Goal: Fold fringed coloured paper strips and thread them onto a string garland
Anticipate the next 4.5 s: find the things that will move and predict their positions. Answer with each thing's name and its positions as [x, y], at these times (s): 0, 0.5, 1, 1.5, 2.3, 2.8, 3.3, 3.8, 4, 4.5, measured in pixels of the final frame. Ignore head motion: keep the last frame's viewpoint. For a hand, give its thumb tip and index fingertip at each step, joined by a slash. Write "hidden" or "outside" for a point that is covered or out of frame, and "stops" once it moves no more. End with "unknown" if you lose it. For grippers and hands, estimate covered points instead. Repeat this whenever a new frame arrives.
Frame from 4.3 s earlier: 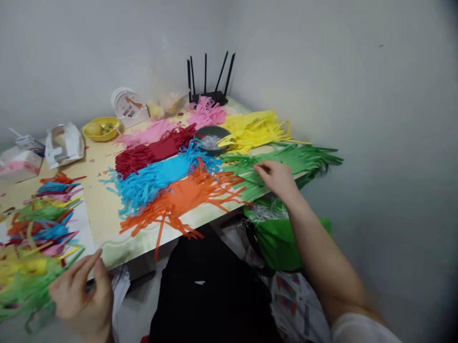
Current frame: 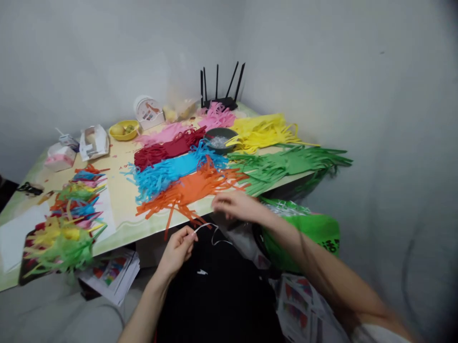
white ribbon string: [208, 227] [199, 225] [194, 227] [177, 223] [166, 216] [168, 221] [169, 244] [171, 241] [159, 243] [136, 232]
thin red threading needle: hidden hidden hidden hidden [166, 212] [162, 218] [167, 228] hidden hidden hidden
left hand: [197, 232]/[196, 241] [191, 227]/[192, 236] [193, 226]/[198, 235] [168, 228]/[177, 236] [166, 216]/[171, 226] [157, 216]/[164, 222] [163, 229]/[172, 235] [105, 238]/[108, 223] [95, 242]/[96, 227] [96, 233]/[100, 229]
right hand: [216, 201]/[217, 205] [242, 164]/[245, 166] [242, 168]/[242, 166] [172, 227]/[171, 213] [165, 205]/[168, 212] [173, 224]/[170, 227] [169, 231]/[167, 231] [175, 219]/[179, 228] [159, 223]/[163, 232] [113, 206]/[109, 207]

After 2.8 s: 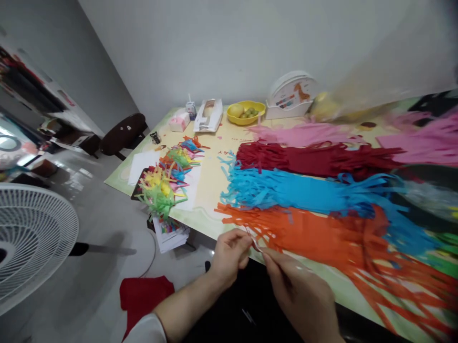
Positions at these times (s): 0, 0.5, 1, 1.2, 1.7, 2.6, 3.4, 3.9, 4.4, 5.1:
white ribbon string: [258, 248] [249, 278] [249, 274] [233, 261] [205, 214] [191, 215] [187, 198] [261, 221] [290, 230] hidden
bunch of multicoloured paper tassels: [160, 186] [160, 186] [160, 186] [160, 186] [156, 181] [156, 182] [153, 200] [225, 221] [277, 232] [274, 208]
thin red threading needle: [251, 237] [254, 258] hidden hidden hidden hidden hidden [257, 185] [286, 198] hidden
left hand: [250, 235]/[248, 241] [252, 259]/[252, 266] [183, 205]/[189, 193] [173, 198]/[178, 186] [176, 191]/[179, 189] [164, 182]/[167, 179] [176, 182]/[176, 179] [241, 185]/[239, 186] [290, 207]/[279, 207] [272, 205]/[276, 204]
right hand: [264, 258]/[253, 253] [258, 268]/[249, 258] [272, 257]/[267, 267] [247, 244]/[242, 251] [198, 178]/[193, 176] [190, 180]/[190, 179] [177, 179]/[183, 182] [257, 187]/[255, 187] [289, 196]/[285, 197] [288, 220]/[277, 208]

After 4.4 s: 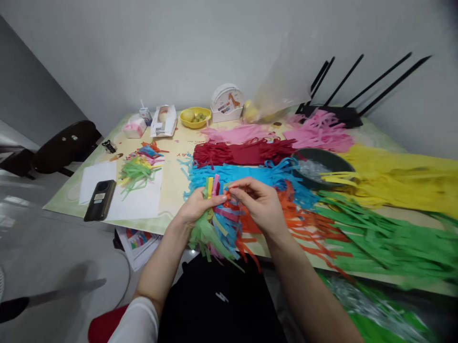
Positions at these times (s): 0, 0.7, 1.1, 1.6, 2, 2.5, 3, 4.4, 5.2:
white ribbon string: [235, 217] hidden hidden [226, 224] [232, 219] [257, 211] [228, 202] [266, 191] [228, 209]
bunch of multicoloured paper tassels: [218, 221] [225, 195] [223, 194] [213, 191] [212, 195] [212, 193] [219, 205] [212, 201] [221, 202]
thin red threading needle: [229, 191] hidden hidden hidden hidden hidden [225, 177] hidden [222, 185]
left hand: [232, 198]/[227, 199] [221, 199]/[224, 197] [215, 200]/[221, 195] [215, 198]/[219, 194] [218, 198]/[226, 195] [208, 175]/[203, 172] [220, 186]/[217, 184] [202, 179]/[201, 176] [208, 183]/[209, 182]
right hand: [230, 189]/[228, 190] [233, 209]/[226, 200] [232, 207]/[224, 206] [227, 204]/[226, 185] [228, 188]/[230, 190] [274, 158]/[275, 159] [227, 175]/[226, 175] [321, 158]/[325, 162] [230, 190]/[225, 187]

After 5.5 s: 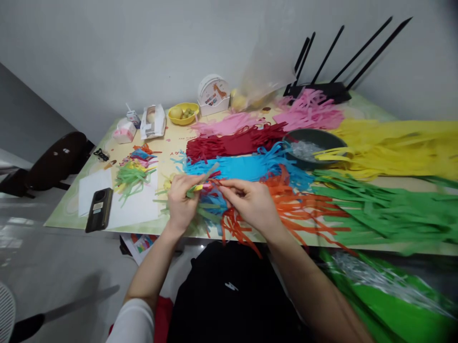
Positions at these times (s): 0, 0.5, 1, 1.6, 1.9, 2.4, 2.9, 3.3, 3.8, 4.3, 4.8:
white ribbon string: [222, 206] [221, 211] [236, 177] [218, 199] [219, 208] [217, 206] [223, 212] [222, 209] [232, 166] [218, 184] [201, 205]
bunch of multicoloured paper tassels: [200, 200] [198, 201] [202, 202] [193, 198] [195, 206] [198, 202] [198, 202] [196, 203] [192, 203] [183, 199] [186, 208]
left hand: [201, 184]/[206, 178] [199, 189]/[212, 180] [204, 193]/[217, 186] [189, 169]/[189, 165] [205, 181]/[202, 185] [198, 179]/[199, 173] [201, 186]/[208, 179] [201, 191]/[215, 187] [194, 178]/[197, 177] [173, 167]/[178, 162] [190, 183]/[196, 189]
right hand: [220, 187]/[214, 187] [217, 190]/[217, 168] [247, 158]/[249, 164] [243, 150]/[242, 148] [199, 171]/[198, 174] [213, 184]/[218, 189] [214, 182]/[217, 170] [215, 178]/[215, 175] [263, 145]/[264, 149] unknown

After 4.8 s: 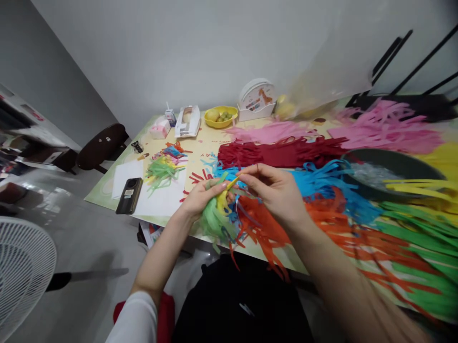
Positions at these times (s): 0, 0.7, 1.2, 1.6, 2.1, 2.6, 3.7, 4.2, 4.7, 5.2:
white ribbon string: [238, 212] [238, 213] [290, 165] [274, 182] [256, 202] [249, 196] [272, 209] [279, 200] [286, 192] [279, 191]
bunch of multicoloured paper tassels: [220, 212] [224, 208] [224, 208] [211, 202] [217, 203] [220, 206] [215, 206] stops
bunch of multicoloured paper tassels: [166, 166] [166, 166] [166, 166] [166, 166] [166, 166] [166, 166] [166, 166] [166, 166] [166, 158] [170, 154]
thin red threading needle: hidden hidden [367, 147] hidden hidden hidden hidden hidden [373, 173] [355, 169]
left hand: [231, 186]/[232, 194] [232, 187]/[234, 184] [228, 183]/[232, 181] [212, 171]/[217, 173] [218, 175]/[221, 183] [228, 187]/[230, 185] [238, 204]/[238, 202] [178, 174]/[180, 160] [180, 162]/[182, 159] [187, 155]/[188, 150]
right hand: [239, 178]/[236, 180] [242, 192]/[234, 184] [337, 144]/[321, 155] unknown

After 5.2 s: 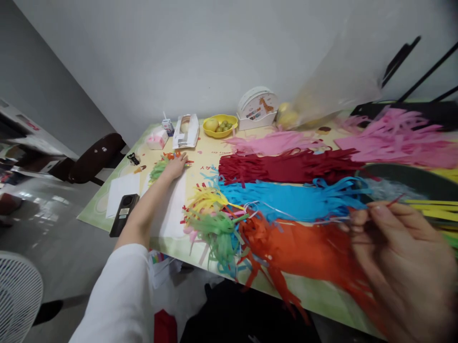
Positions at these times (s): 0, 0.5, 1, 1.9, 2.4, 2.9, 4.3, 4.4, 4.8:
white ribbon string: [293, 219] [270, 213] hidden hidden [318, 262] hidden hidden hidden hidden
bunch of multicoloured paper tassels: [168, 167] [151, 170] hidden hidden hidden hidden hidden hidden hidden
thin red threading needle: [392, 202] [318, 188] [300, 198] [266, 216] hidden hidden hidden hidden hidden
left hand: [186, 166]/[187, 161] [178, 150]/[176, 151] [232, 205]/[236, 200] [254, 212]/[251, 203] [246, 213]/[256, 210] [232, 196]/[227, 189] [245, 209]/[247, 202] [243, 208]/[245, 202] [249, 216]/[250, 211]
right hand: [359, 206]/[376, 212] [307, 195]/[309, 194] [257, 195]/[255, 197] [273, 225]/[265, 224] [300, 202]/[298, 198] unknown

